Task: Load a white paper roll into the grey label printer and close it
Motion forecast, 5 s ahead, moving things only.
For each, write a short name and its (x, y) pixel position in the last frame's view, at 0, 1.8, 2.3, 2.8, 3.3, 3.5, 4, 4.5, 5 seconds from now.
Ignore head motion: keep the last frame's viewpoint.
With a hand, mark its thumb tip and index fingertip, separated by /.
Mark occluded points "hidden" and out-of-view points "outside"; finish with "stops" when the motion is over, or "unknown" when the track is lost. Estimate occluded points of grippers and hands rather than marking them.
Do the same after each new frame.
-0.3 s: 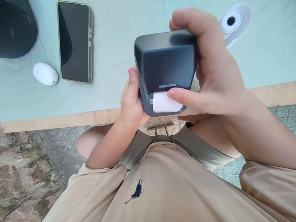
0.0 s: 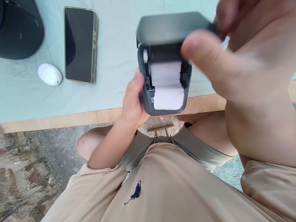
grey label printer: (166, 73) (166, 72) (164, 70) (164, 70) (163, 73) (161, 73) (156, 71) (166, 72) (168, 78)
white paper roll with narrow core: (225, 42) (225, 42) hidden hidden (173, 60) (159, 70) (155, 81) (168, 87) (169, 102)
white paper roll with wide black core: (166, 79) hidden hidden hidden hidden (259, 12) stops
left hand: (139, 65)/(163, 57) (148, 71)/(161, 59) (146, 72)/(156, 65) (147, 72)/(156, 64) (152, 73)/(158, 66) (150, 73)/(156, 64) (157, 85)/(150, 65) (168, 95)/(153, 60) (168, 99)/(153, 55)

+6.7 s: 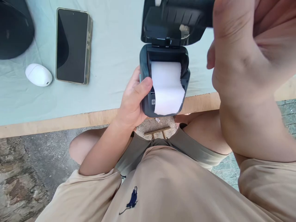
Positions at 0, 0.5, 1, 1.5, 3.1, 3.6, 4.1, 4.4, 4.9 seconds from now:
grey label printer: (165, 73) (165, 74) (159, 73) (156, 71) (159, 69) (159, 72) (158, 71) (154, 69) (161, 69)
white paper roll with narrow core: (166, 80) (170, 80) hidden (209, 54) (205, 61) stops
white paper roll with wide black core: (243, 16) (243, 16) (243, 16) (243, 16) hidden (172, 56) (155, 70) (148, 78) (163, 81)
left hand: (148, 72)/(155, 65) (154, 75)/(158, 64) (144, 73)/(150, 64) (139, 71)/(152, 65) (140, 68)/(159, 59) (144, 74)/(151, 64) (145, 73)/(150, 65) (148, 79)/(147, 65) (164, 97)/(148, 59)

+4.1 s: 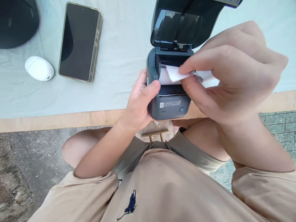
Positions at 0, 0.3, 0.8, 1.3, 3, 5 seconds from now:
grey label printer: (170, 75) (167, 73) (175, 74) (171, 84) (176, 78) (177, 75)
white paper roll with narrow core: (208, 78) (208, 78) (208, 78) (208, 78) (208, 78) (211, 71)
white paper roll with wide black core: (173, 75) (165, 82) (174, 86) (170, 117) (174, 83) (252, 38)
left hand: (158, 77)/(162, 68) (161, 83)/(160, 68) (174, 102)/(159, 63) (162, 91)/(164, 62) (157, 74)/(171, 65) (157, 70)/(172, 65)
right hand: (190, 77)/(182, 76) (172, 104)/(172, 98) (225, 45)/(224, 6) (185, 97)/(182, 60) unknown

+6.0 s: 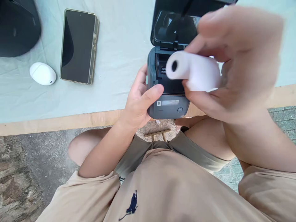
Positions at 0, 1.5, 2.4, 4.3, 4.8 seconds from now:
grey label printer: (169, 75) (170, 77) (167, 83) (171, 76) (169, 76)
white paper roll with narrow core: (192, 69) (170, 88) (168, 108) (183, 78) (286, 17)
left hand: (162, 81)/(161, 65) (169, 95)/(162, 66) (162, 79)/(159, 68) (158, 77)/(162, 63) (153, 74)/(162, 65)
right hand: (186, 83)/(179, 44) (202, 60)/(202, 6) (175, 88)/(174, 52) (188, 92)/(180, 70) (282, 12)/outside

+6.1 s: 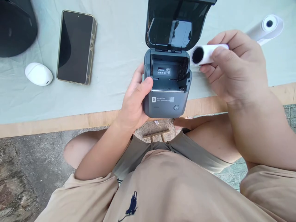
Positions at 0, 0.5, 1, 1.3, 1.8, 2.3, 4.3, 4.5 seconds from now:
white paper roll with wide black core: (209, 54) (214, 50) (206, 56) (203, 59) (205, 59) (201, 60) hidden hidden
right hand: (207, 53)/(209, 50) (206, 61)/(211, 49) unknown

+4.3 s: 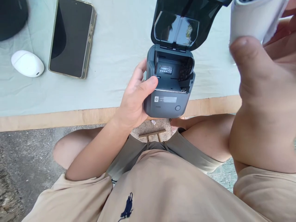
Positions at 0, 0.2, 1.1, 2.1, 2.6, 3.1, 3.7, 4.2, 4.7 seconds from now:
grey label printer: (170, 74) (168, 75) (167, 70) (172, 76) (170, 81) (170, 79) (172, 75) (173, 76) (165, 73)
white paper roll with wide black core: hidden hidden (166, 78) (170, 97) (167, 110) (168, 105) (172, 83) (175, 84) (249, 35)
left hand: (154, 74)/(159, 60) (157, 75)/(158, 61) (160, 77)/(156, 58) (171, 98)/(155, 53) (162, 84)/(161, 62) (137, 62)/(169, 61) (153, 67)/(165, 63) (163, 76)/(167, 62) (148, 70)/(160, 63)

